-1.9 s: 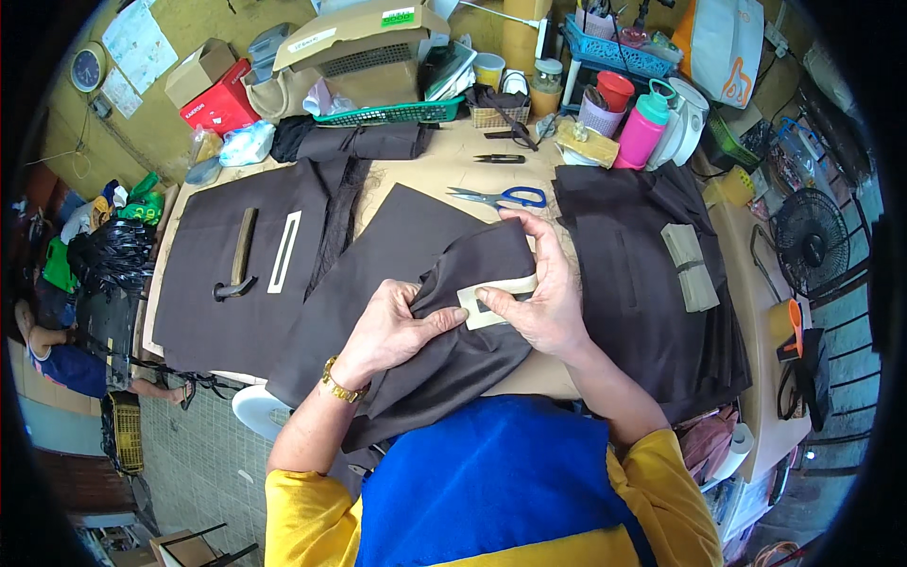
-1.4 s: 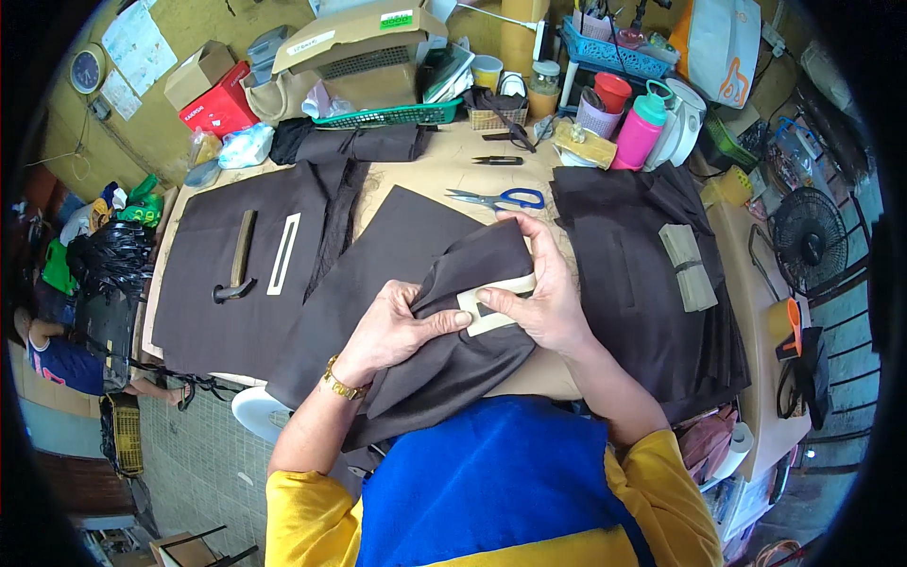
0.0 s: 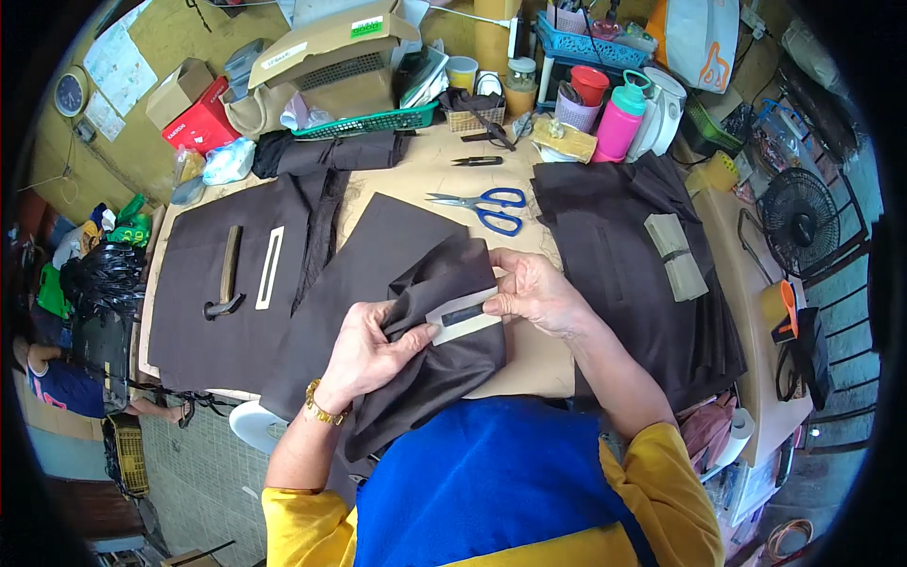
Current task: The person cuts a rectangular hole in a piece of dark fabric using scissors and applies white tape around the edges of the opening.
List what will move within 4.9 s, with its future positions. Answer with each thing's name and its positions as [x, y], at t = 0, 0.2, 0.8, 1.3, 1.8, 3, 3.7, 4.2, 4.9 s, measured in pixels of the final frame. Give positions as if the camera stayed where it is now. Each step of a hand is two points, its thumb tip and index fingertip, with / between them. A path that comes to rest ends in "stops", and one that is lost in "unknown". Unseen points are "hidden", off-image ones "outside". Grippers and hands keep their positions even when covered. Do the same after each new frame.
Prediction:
dark fabric piece with white rectangular frame: [408, 305] [408, 310] [411, 318] [418, 326] [202, 198] [335, 307] [318, 307] [325, 302] [282, 304]
blue-handled scissors: [479, 204] [479, 204] [479, 204] [479, 204] [479, 204] [472, 206] [483, 230] [447, 288] [473, 350]
left hand: [435, 329]/[428, 324] [434, 333]/[425, 328] [452, 340]/[440, 342] [402, 307]/[379, 269] [383, 323]/[405, 268] [377, 303]/[387, 297] [364, 292]/[372, 278] [382, 286]/[395, 271] [340, 273]/[354, 261]
right hand: [477, 310]/[468, 264] [478, 314]/[472, 269] [488, 326]/[472, 267] [486, 299]/[447, 237] [257, 85]/[272, 74] [496, 237]/[502, 209] [507, 258]/[523, 242] [431, 311]/[426, 286] [484, 374]/[475, 363]

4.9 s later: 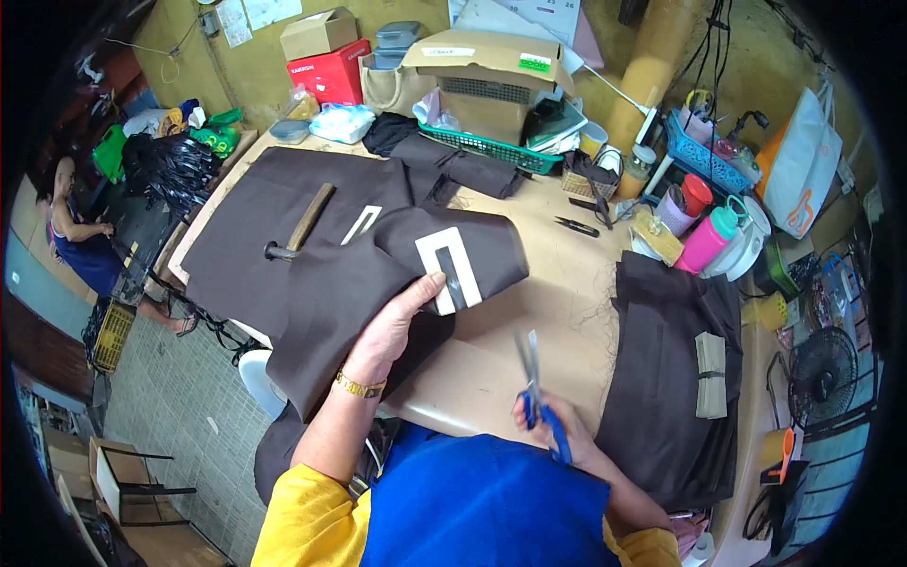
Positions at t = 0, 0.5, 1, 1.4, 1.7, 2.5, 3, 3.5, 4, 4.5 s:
dark fabric piece with white rectangular frame: [371, 281] [404, 305] [407, 304] [410, 301] [410, 303] [406, 305] [405, 308] stops
blue-handled scissors: [536, 394] [513, 388] [514, 385] stops
left hand: [443, 278]/[455, 272] [486, 314]/[498, 312] [488, 312]/[499, 310] [486, 311]/[497, 307] [488, 310]/[499, 308] [487, 313]/[500, 312] [493, 318]/[505, 317] [499, 327]/[512, 324] unknown
right hand: [524, 419]/[516, 406] [501, 428]/[493, 410] [502, 423]/[497, 406] [499, 418]/[499, 410] [497, 414]/[500, 414] [493, 411]/[501, 419] [494, 409]/[503, 421] [496, 402]/[500, 411] stops

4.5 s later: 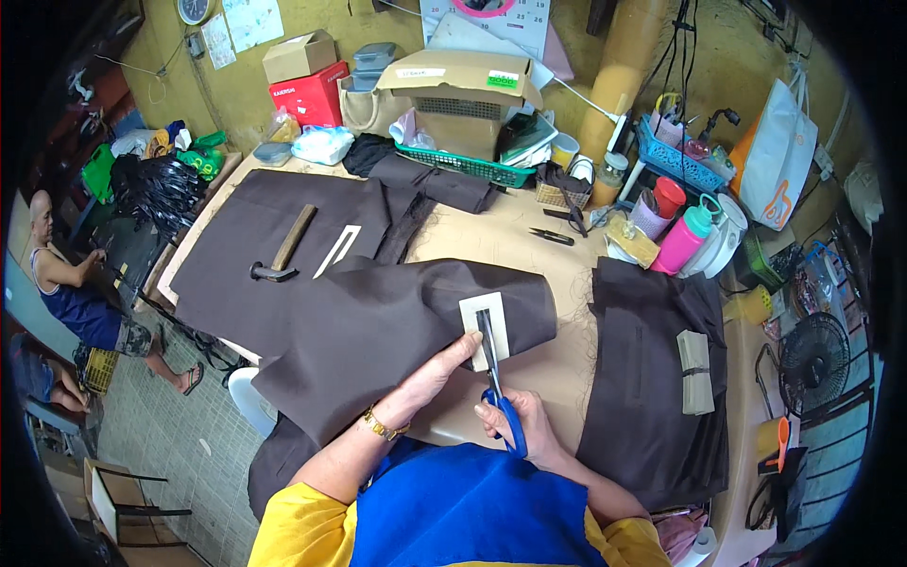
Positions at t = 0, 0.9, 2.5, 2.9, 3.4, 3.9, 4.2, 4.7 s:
dark fabric piece with white rectangular frame: [390, 326] [392, 326] [432, 366] [433, 375] [437, 373] [432, 405] [436, 372] [423, 380]
blue-handled scissors: [495, 387] [497, 388] [542, 297] [542, 297] [544, 293] [520, 317] [527, 305] [533, 415]
left hand: [479, 337]/[493, 338] [480, 334]/[494, 339] [432, 325]/[431, 306] [447, 337]/[448, 326] [445, 355]/[445, 335] [460, 380]/[451, 365] [464, 396]/[457, 332] [453, 355]/[451, 327]
right hand: [474, 407]/[489, 420] [475, 407]/[488, 419] [509, 375]/[533, 375] [525, 339]/[530, 327] [542, 321]/[540, 311] [500, 386]/[511, 350] [493, 357]/[509, 337] [524, 457]/[526, 447]

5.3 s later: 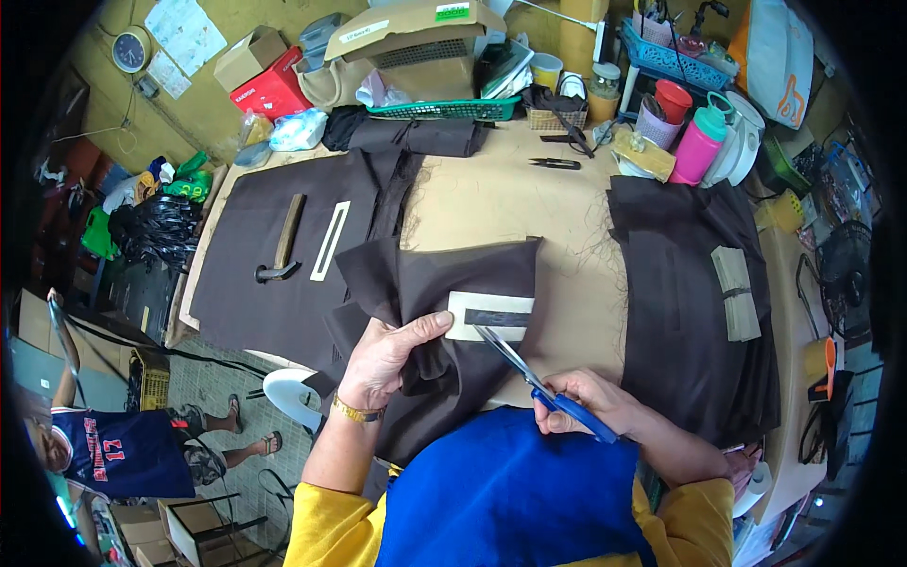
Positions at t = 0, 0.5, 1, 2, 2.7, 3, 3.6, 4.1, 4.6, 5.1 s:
dark fabric piece with white rectangular frame: [432, 352] [437, 354] [433, 351] [435, 355] [442, 363] stops
blue-handled scissors: [541, 388] [541, 389] [542, 391] [560, 389] [546, 390] [538, 386] [524, 382] stops
left hand: [447, 319]/[442, 292] [453, 325]/[443, 290] [444, 322]/[441, 295] [444, 322]/[443, 297] [456, 331]/[445, 295] [460, 333]/[451, 295] [459, 332]/[448, 297] [454, 331]/[444, 294] [454, 333]/[443, 293] [460, 339]/[448, 300]
right hand: [538, 430]/[544, 423] [535, 425]/[538, 421] [540, 429]/[543, 426] [557, 427]/[561, 423] [543, 430]/[549, 422] [534, 427]/[541, 418] [517, 420]/[528, 412] [505, 414]/[522, 409] stops

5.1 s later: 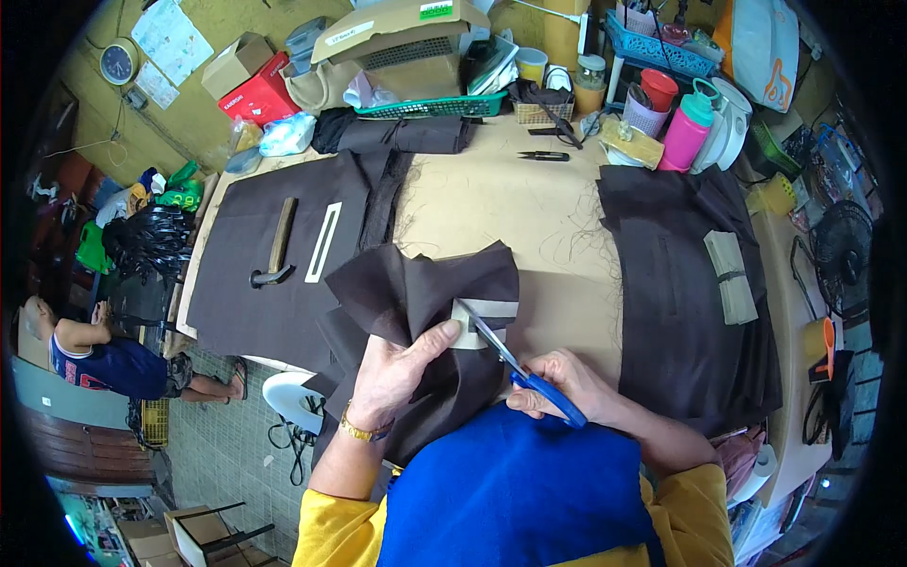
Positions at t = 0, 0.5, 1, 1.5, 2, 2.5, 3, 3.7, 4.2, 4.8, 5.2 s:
dark fabric piece with white rectangular frame: [435, 360] [423, 352] [418, 315] [421, 319] [424, 323] [427, 325] [397, 301] [451, 325] [446, 312] [437, 327] [444, 335]
blue-handled scissors: [517, 369] [527, 368] [556, 359] [548, 357] [551, 358] [553, 361] [553, 297] [440, 430] [532, 339] [540, 351] [532, 350]
left hand: [456, 331]/[443, 293] [439, 321]/[427, 284] [450, 333]/[432, 259] unknown
right hand: [503, 402]/[524, 407] [532, 410]/[538, 402] [569, 405]/[577, 393] [557, 408]/[566, 384] [553, 399]/[575, 382] [552, 400]/[578, 386] [546, 361]/[550, 328] [481, 407]/[475, 397] [522, 392]/[525, 374] [538, 392]/[538, 386] [534, 388]/[533, 387]

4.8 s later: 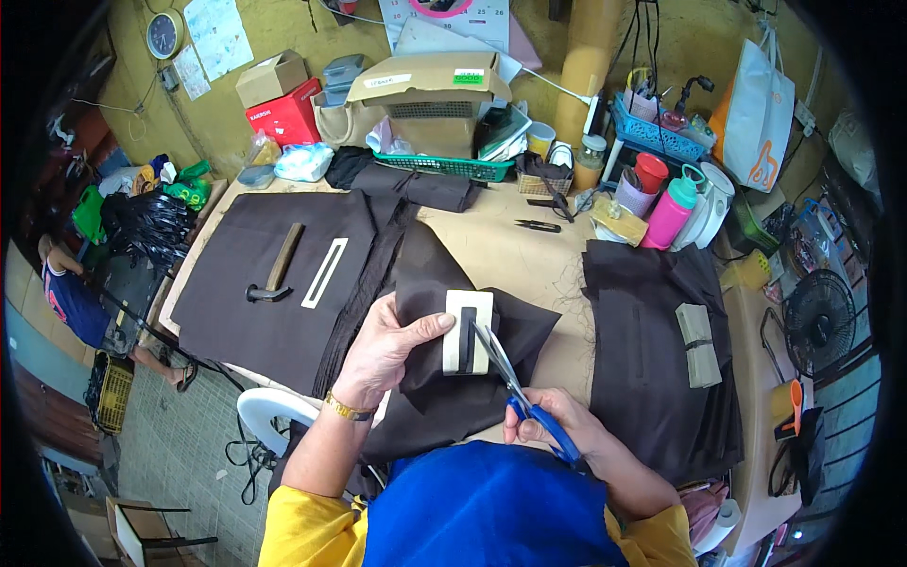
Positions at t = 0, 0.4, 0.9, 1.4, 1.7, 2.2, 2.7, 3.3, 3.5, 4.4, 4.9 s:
dark fabric piece with white rectangular frame: [432, 361] [437, 368] [440, 384] [442, 387] [443, 389] [439, 384] [442, 329] [447, 344] [449, 346] [449, 354] [449, 358]
blue-handled scissors: [517, 394] [512, 392] [507, 385] [508, 385] [510, 385] [525, 399] [502, 389] [504, 387] [506, 387] [494, 379] [495, 381]
left hand: [450, 319]/[450, 300] [461, 331]/[451, 290] [465, 346]/[453, 294] [469, 350]/[458, 303] [470, 351]/[460, 301] [448, 339]/[452, 328] [430, 281]/[439, 269] [441, 309]/[439, 296] [445, 316]/[438, 297] [450, 331]/[437, 304] [454, 333]/[438, 306]
right hand: [514, 429]/[513, 426] [511, 423]/[509, 426] [506, 418]/[502, 418] [505, 419]/[508, 419] [499, 420]/[511, 420] [528, 433]/[526, 423] [497, 435]/[499, 423] [499, 425]/[498, 425] [499, 424]/[499, 424] [485, 414]/[486, 414] [479, 411]/[489, 418]

